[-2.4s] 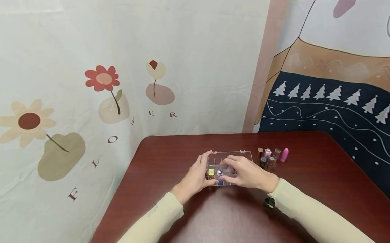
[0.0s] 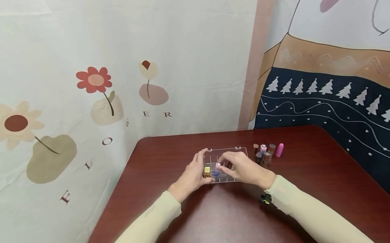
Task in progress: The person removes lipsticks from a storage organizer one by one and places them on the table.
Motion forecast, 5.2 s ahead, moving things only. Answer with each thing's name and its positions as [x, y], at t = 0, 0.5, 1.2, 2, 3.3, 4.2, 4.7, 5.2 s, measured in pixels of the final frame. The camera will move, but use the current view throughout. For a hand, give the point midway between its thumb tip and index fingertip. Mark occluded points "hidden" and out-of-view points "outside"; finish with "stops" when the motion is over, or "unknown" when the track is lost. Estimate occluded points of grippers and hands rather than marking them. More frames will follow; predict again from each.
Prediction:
blue and pink gradient lipstick: [217, 169] [224, 165] [243, 154] [261, 144] [275, 152] [273, 156] stops
right hand: [213, 168] [220, 163] [240, 153] [259, 142] [270, 148] [270, 152] [269, 147] [244, 153]

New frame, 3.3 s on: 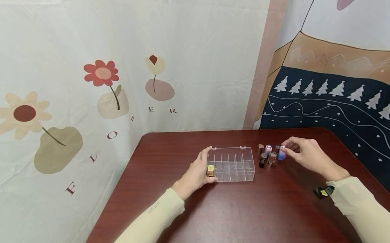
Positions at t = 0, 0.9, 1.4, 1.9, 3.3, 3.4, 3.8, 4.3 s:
gold and black square lipstick: [211, 171] [211, 171] [211, 171] [211, 171] [211, 171] [211, 171] [214, 166] [221, 160]
right hand: [277, 149] [276, 153] [275, 147] [249, 153] [205, 172] [205, 171] [208, 163] [214, 156]

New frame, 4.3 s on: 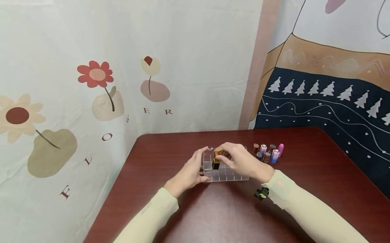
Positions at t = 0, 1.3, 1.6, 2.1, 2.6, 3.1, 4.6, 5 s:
gold and black square lipstick: [217, 160] [248, 149] [254, 148] [266, 142] [275, 141] [284, 142] [284, 156] [284, 157]
right hand: [211, 157] [243, 145] [249, 144] [260, 139] [271, 138] [281, 138] [279, 153] [280, 154]

